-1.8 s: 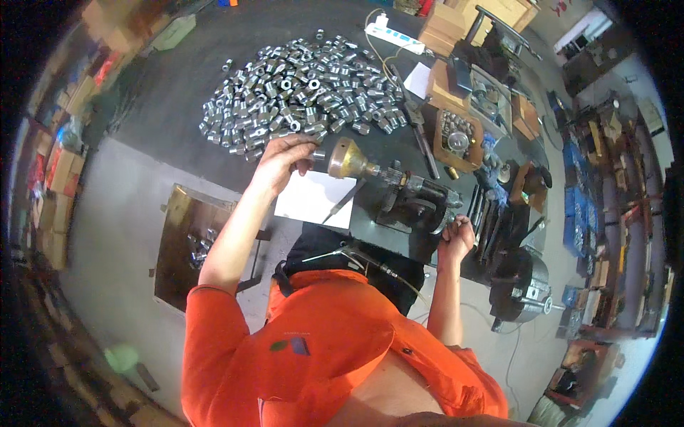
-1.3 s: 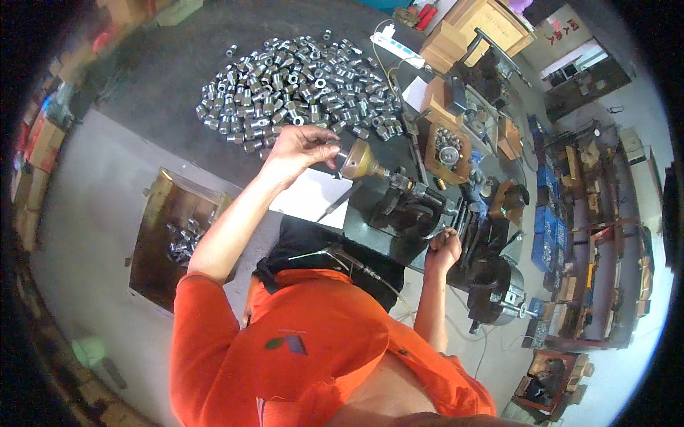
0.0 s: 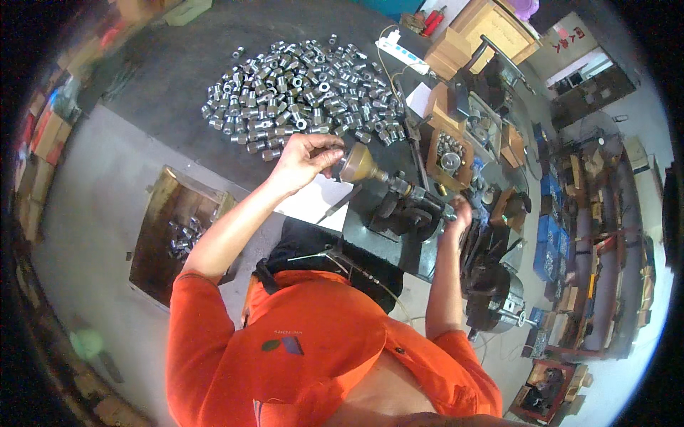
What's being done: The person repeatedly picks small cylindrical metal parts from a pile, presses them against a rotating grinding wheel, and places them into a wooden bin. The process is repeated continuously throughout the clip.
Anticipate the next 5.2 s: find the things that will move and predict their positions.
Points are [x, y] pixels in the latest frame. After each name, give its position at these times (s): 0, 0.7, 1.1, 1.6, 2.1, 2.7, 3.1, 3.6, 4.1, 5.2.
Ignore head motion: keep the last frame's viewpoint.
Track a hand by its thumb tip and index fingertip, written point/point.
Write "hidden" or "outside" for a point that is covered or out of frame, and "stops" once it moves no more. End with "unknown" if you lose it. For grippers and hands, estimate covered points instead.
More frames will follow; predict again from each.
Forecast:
small cylindrical steel fitting: [336, 161] [333, 163] [331, 163] [329, 163] [309, 177] [312, 201] [213, 206] hidden hidden hidden
small cylindrical steel fitting: [362, 137] [362, 137] [362, 137] [362, 137] [362, 137] [362, 137] [362, 137] [362, 137] [365, 131] [310, 189]
metal crank handle of the grinder: [457, 208] [464, 245] [453, 217] [463, 252] [471, 199] [444, 236] [443, 230] [441, 235] stops
left hand: [342, 154]/[343, 147] [339, 147]/[343, 151] [339, 144]/[337, 157] [334, 153]/[337, 147] [317, 182]/[314, 166] [315, 202]/[316, 190] [223, 208]/[213, 199] [219, 176]/[215, 164] [353, 143]/[359, 138] [313, 196]/[310, 182]
right hand: [460, 198]/[457, 196] [476, 239]/[469, 240] [456, 206]/[450, 205] [474, 246]/[465, 245] [477, 193]/[471, 190] [450, 230]/[446, 229] [448, 224]/[445, 221] [443, 232]/[441, 228] stops

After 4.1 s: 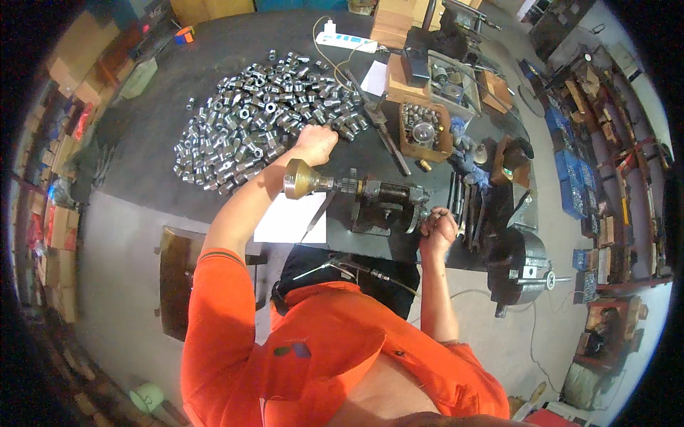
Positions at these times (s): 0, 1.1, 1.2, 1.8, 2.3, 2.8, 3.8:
small cylindrical steel fitting: [330, 132] [279, 213] [277, 211] [268, 189] [284, 179] stops
metal crank handle of the grinder: [438, 219] [440, 219] [440, 219] [442, 218] [444, 219] [460, 228] [448, 226]
left hand: [322, 149]/[327, 141] [286, 217]/[279, 206] [285, 215]/[278, 203] [269, 192]/[268, 178] [279, 177]/[288, 166] [283, 180]/[291, 165] [289, 181]/[295, 166]
right hand: [439, 215]/[436, 211] [446, 213]/[442, 209] [445, 213]/[442, 208] [445, 212]/[440, 209] [449, 211]/[443, 212] [470, 216]/[461, 219] [453, 217]/[446, 217]

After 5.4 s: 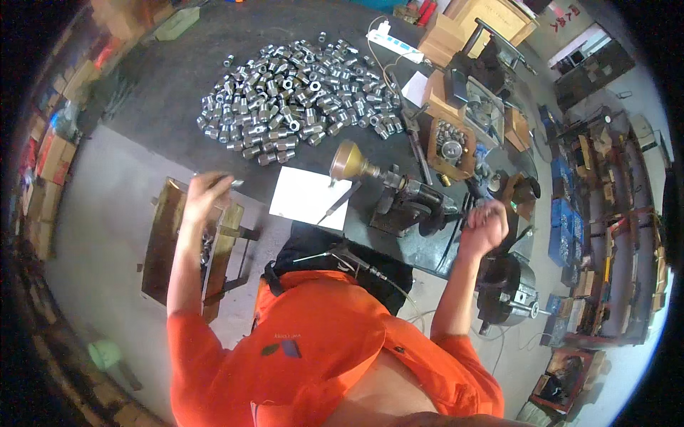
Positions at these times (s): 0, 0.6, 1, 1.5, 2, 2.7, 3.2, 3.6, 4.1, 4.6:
small cylindrical steel fitting: hidden hidden [319, 130] [307, 198] [302, 178] [330, 160] stops
metal crank handle of the grinder: [485, 216] [457, 218] [452, 220] [451, 231] [451, 229] [453, 235] [487, 214] [458, 214] [464, 243] [466, 194]
left hand: [234, 177]/[236, 179] [250, 167]/[246, 155] [315, 140]/[313, 127] [311, 201]/[306, 187] [312, 183]/[309, 169] [329, 150]/[336, 148] [329, 152]/[337, 147] [333, 151]/[339, 147] [334, 148]/[338, 151] [331, 142]/[335, 151]
right hand: [490, 209]/[486, 207] [457, 212]/[453, 208] [452, 216]/[448, 211] [456, 223]/[449, 220] [455, 222]/[449, 221] [458, 229]/[453, 226] [497, 203]/[489, 205] [461, 200]/[456, 201] [475, 235]/[465, 236] [468, 185]/[462, 185]

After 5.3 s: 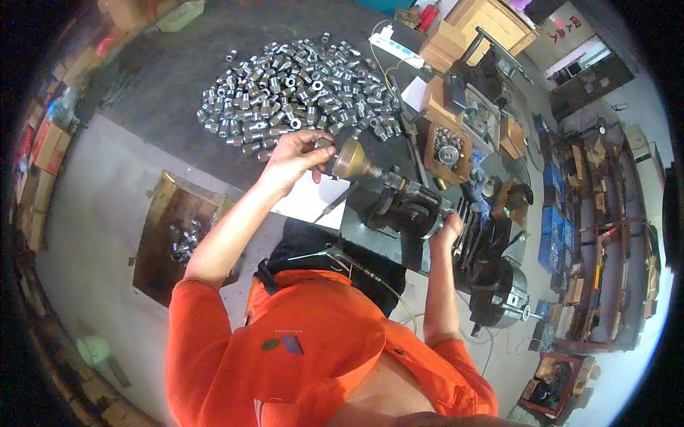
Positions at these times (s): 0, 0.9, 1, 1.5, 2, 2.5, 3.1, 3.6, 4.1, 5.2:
small cylindrical steel fitting: [325, 153] [281, 184] [261, 194] [190, 233] hidden hidden hidden hidden hidden hidden
small cylindrical steel fitting: hidden hidden hidden hidden hidden [331, 121] [320, 157] [308, 193] [305, 206] [328, 157]
metal crank handle of the grinder: [450, 220] [447, 224] [451, 221] [444, 228] [441, 229] [442, 232] stops
left hand: [331, 151]/[332, 144] [287, 182]/[282, 168] [269, 194]/[263, 181] [197, 238]/[189, 230] [293, 151]/[294, 140] [336, 139]/[331, 129] [320, 167]/[321, 150] [311, 197]/[311, 183] [308, 207]/[307, 196] [329, 144]/[335, 146]
right hand: [451, 208]/[445, 206] [453, 216]/[448, 213] [454, 211]/[449, 205] [450, 220]/[446, 218] [448, 225]/[444, 221] [448, 227]/[442, 224] [449, 223]/[444, 221] [450, 226]/[445, 222] [451, 224]/[446, 222] [452, 228]/[446, 228]

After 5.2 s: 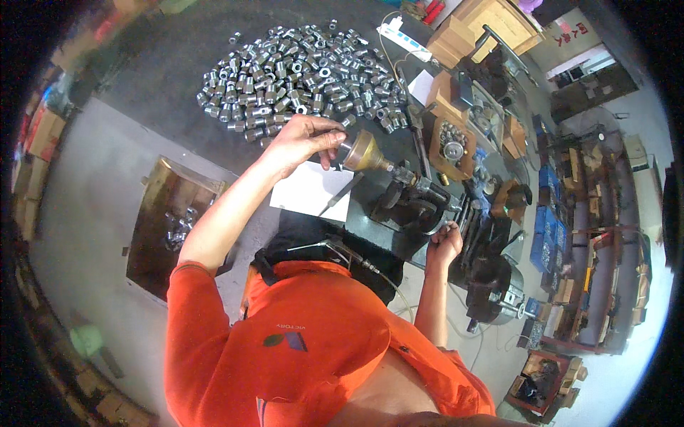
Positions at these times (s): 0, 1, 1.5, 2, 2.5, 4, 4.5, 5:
small cylindrical steel fitting: [339, 147] [339, 146] [340, 146] [341, 148] [341, 146] [175, 211] hidden hidden
small cylindrical steel fitting: [348, 121] [348, 121] [348, 121] [348, 121] [348, 121] [348, 121] [355, 110] [329, 150]
metal crank handle of the grinder: [448, 232] [451, 242] [473, 192] [449, 237] [460, 198] [449, 241] [450, 221] [446, 226]
left hand: [341, 135]/[345, 136] [341, 148]/[349, 136] [342, 149]/[349, 138] [346, 142]/[348, 137] [346, 133]/[347, 138] [183, 214]/[176, 207] [349, 130]/[348, 114] [332, 157]/[333, 141]
right hand: [454, 225]/[449, 224] [459, 234]/[453, 233] [481, 186]/[474, 181] [456, 230]/[450, 229] [461, 189]/[455, 188] [454, 233]/[449, 230] [449, 214]/[445, 211] [449, 222]/[444, 220]

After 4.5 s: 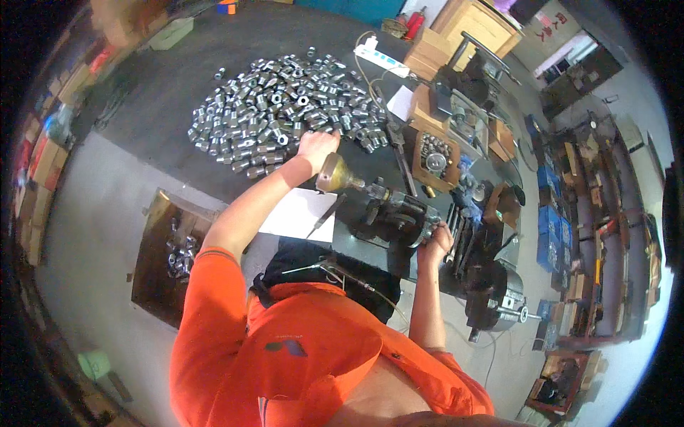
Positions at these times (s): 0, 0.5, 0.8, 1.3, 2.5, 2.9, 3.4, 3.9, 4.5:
small cylindrical steel fitting: [335, 135] [310, 174] [287, 207] [284, 208] [305, 176] [313, 172] stops
metal crank handle of the grinder: [439, 233] [434, 237] [436, 238] [436, 240] [435, 240] [438, 243] [444, 254] [464, 204] [449, 253]
left hand: [331, 154]/[329, 140] [314, 182]/[313, 166] [290, 216]/[291, 195] [285, 212]/[287, 202] [300, 173]/[302, 165] [313, 161]/[315, 161] [317, 164]/[320, 158] [316, 168]/[318, 161] [320, 162]/[322, 164]
right hand: [437, 226]/[433, 223] [437, 234]/[432, 232] [441, 231]/[435, 229] [440, 233]/[436, 229] [440, 233]/[435, 230] [443, 234]/[437, 232] [449, 246]/[444, 244] [473, 193]/[464, 193] [458, 244]/[449, 244]

